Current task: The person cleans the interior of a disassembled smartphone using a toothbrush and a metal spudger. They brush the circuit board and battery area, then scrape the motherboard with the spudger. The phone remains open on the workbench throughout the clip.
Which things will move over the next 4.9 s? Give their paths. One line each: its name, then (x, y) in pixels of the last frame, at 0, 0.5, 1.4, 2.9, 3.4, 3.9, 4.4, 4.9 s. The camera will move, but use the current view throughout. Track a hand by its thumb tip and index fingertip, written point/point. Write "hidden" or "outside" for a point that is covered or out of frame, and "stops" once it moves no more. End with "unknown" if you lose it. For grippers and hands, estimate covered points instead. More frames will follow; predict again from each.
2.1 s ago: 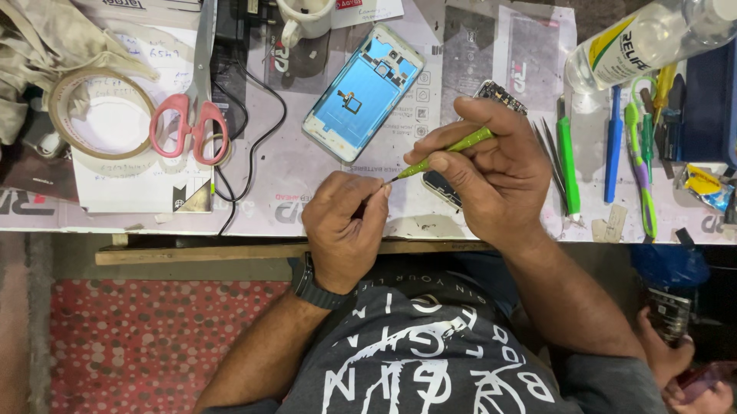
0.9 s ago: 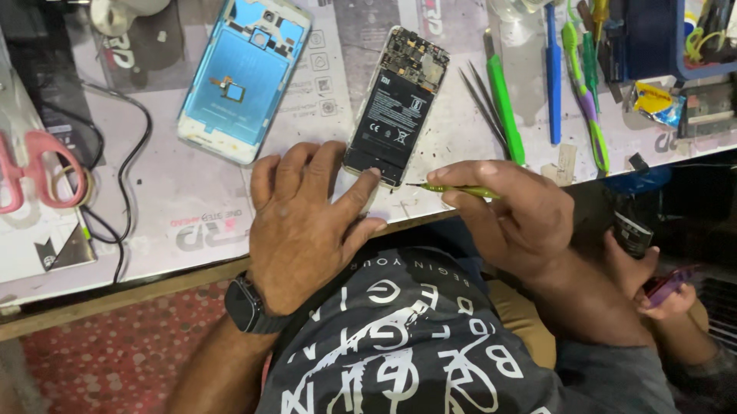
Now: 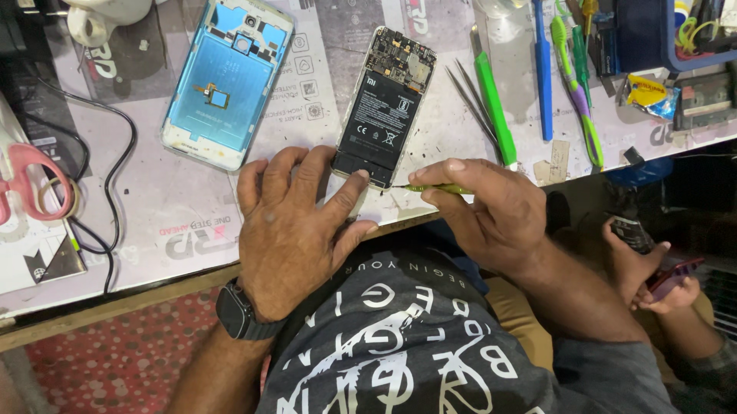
yellow-green precision screwdriver: (440, 187) (442, 191) (441, 193) (414, 193) (402, 191) stops
right hand: (427, 192)/(454, 161) (429, 195)/(453, 162) (427, 197)/(449, 167) (415, 199)/(418, 173) (417, 205)/(416, 183) (414, 197)/(418, 172) (406, 196)/(412, 170) (403, 195)/(409, 169)

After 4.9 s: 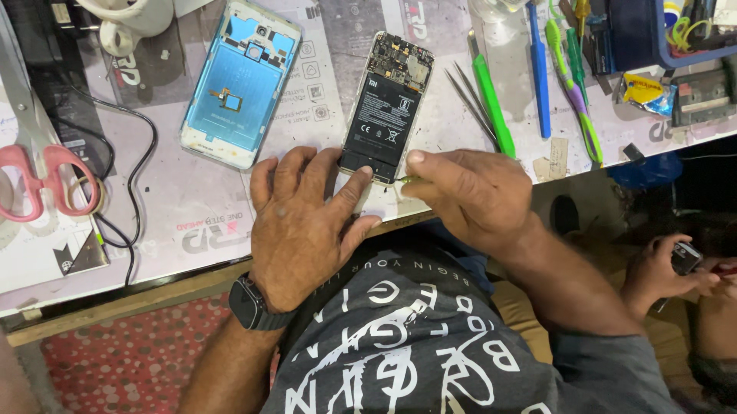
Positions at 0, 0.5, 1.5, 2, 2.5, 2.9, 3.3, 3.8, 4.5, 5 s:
yellow-green precision screwdriver: (411, 178) (408, 175) (404, 172) (404, 174) (393, 104) (192, 56) (192, 53) (238, 64) (339, 113) (340, 119)
left hand: (375, 221)/(364, 170) (378, 222)/(367, 168) (380, 220)/(369, 168) (377, 219)/(365, 167) (371, 219)/(360, 164) (344, 203)/(321, 213) (341, 199)/(319, 210) (292, 184)/(289, 183) (299, 177)/(278, 161) (292, 178)/(287, 172)
right hand: (409, 180)/(414, 151) (423, 174)/(420, 145) (411, 173)/(412, 141) (421, 181)/(420, 155) (392, 107)/(381, 56) (193, 62)/(135, 0) (194, 60)/(140, 3) (243, 68)/outside (341, 112)/(343, 43) (340, 119)/(341, 50)

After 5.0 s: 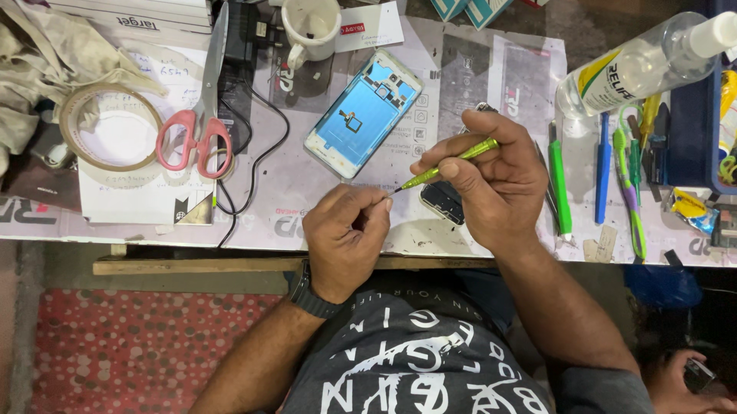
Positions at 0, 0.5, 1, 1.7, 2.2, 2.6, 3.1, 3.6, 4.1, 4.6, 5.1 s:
yellow-green precision screwdriver: (449, 164) (449, 170) (460, 181) (476, 186) (472, 182) (471, 189) (464, 193) (462, 191) (459, 189) (448, 191) (446, 191)
left hand: (385, 201)/(384, 195) (387, 205)/(386, 201) (402, 209)/(388, 189) (430, 241)/(431, 203) (430, 242)/(430, 204) (431, 241)/(433, 205) (433, 240)/(432, 202) (436, 241)/(433, 202) (436, 239)/(431, 206) (435, 242)/(429, 212) (434, 242)/(423, 217)
right hand: (448, 164)/(468, 115) (448, 172)/(467, 128) (457, 183)/(482, 139) (472, 188)/(496, 155) (464, 183)/(489, 151) (462, 192)/(488, 160) (456, 198)/(480, 165) (452, 194)/(476, 163) (446, 195)/(469, 164) (444, 201)/(453, 166) (444, 207)/(438, 188)

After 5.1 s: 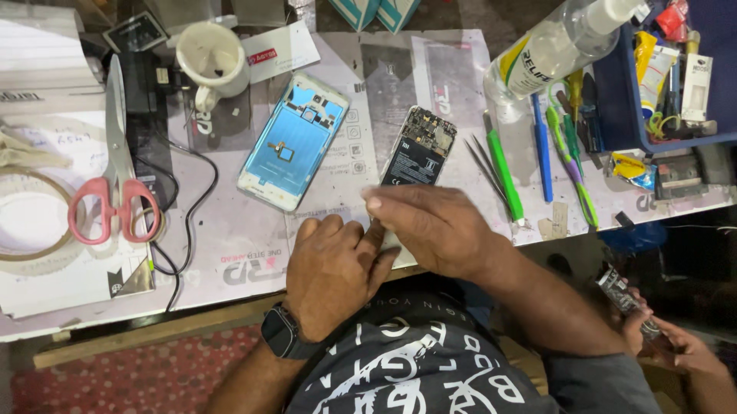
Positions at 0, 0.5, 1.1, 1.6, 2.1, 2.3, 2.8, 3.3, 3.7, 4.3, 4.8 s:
yellow-green precision screwdriver: (377, 206) (384, 205) (364, 203) (364, 199) (363, 202) (361, 205) (370, 203) (292, 140) (260, 133) (270, 130) (357, 134)
left hand: (393, 252)/(378, 229) (391, 251)/(377, 226) (392, 251)/(377, 225) (392, 251)/(378, 219) (392, 250)/(375, 224) (391, 250)/(376, 226) (391, 250)/(374, 211) (385, 258)/(366, 243) stops
right hand: (392, 218)/(378, 203) (381, 218)/(382, 182) (384, 207)/(383, 178) (380, 203)/(379, 174) (378, 209)/(378, 182) (379, 207)/(378, 184) (394, 192)/(395, 174) (325, 124)/(322, 78) (299, 118)/(299, 91) (305, 113)/(308, 91) (396, 118)/(419, 74)

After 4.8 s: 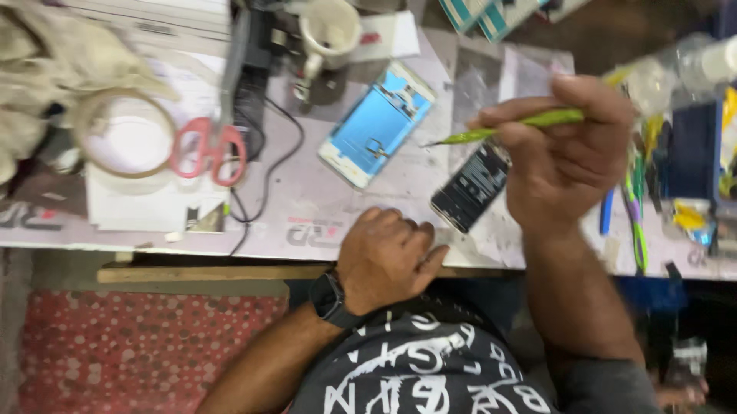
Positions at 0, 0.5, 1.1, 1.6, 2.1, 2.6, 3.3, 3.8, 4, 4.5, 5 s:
yellow-green precision screwdriver: (507, 128) (523, 241) (538, 213) (526, 222) (549, 220) (569, 188) (527, 186) stops
small square fingerprint sensor with flex cable: (375, 147) (375, 147) (375, 147) (375, 147) (375, 147) (375, 147) (375, 147) (369, 148) (367, 150) (368, 151) (472, 223)
left hand: (443, 249)/(428, 234) (439, 245)/(423, 238) (432, 268)/(419, 253) (434, 241)/(419, 235) (414, 219)/(405, 229) (427, 225)/(413, 233) (358, 165)/(370, 148) (358, 144)/(369, 148) (356, 150)/(360, 148) (350, 147)/(352, 147) (451, 223)/(465, 222)
right hand: (508, 122)/(554, 84) (524, 260)/(552, 256) (529, 237)/(529, 229) (501, 237)/(514, 235) (525, 240)/(537, 243) (548, 213)/(556, 208) (454, 207)/(463, 189) (445, 269)/(454, 250) (455, 271)/(463, 251) (488, 267)/(499, 248) (477, 260)/(492, 233)

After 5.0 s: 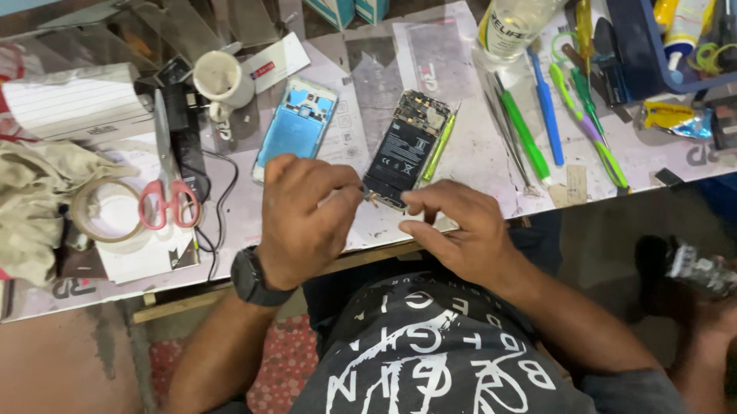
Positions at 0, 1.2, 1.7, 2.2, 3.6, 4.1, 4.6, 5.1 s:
small square fingerprint sensor with flex cable: (370, 195) (398, 185) (414, 163) (412, 164) hidden hidden hidden hidden
blue-handled metal spudger: (547, 110) (547, 110) (541, 80) (530, 118) (554, 80) (538, 118) stops
green and purple toothbrush: (588, 125) (588, 125) (588, 125) (588, 125) (588, 125) (590, 124) (589, 104) (566, 58)
left hand: (352, 201)/(356, 196) (385, 185)/(384, 188) (402, 168)/(401, 169) (403, 170)/(402, 167) outside unknown
right hand: (407, 227)/(408, 199) (543, 147)/(552, 137) (541, 103)/(556, 101) (541, 137)/(557, 131) (552, 111)/(572, 89) (574, 131)/(587, 123) (593, 115)/(592, 114) (571, 66)/(582, 45)

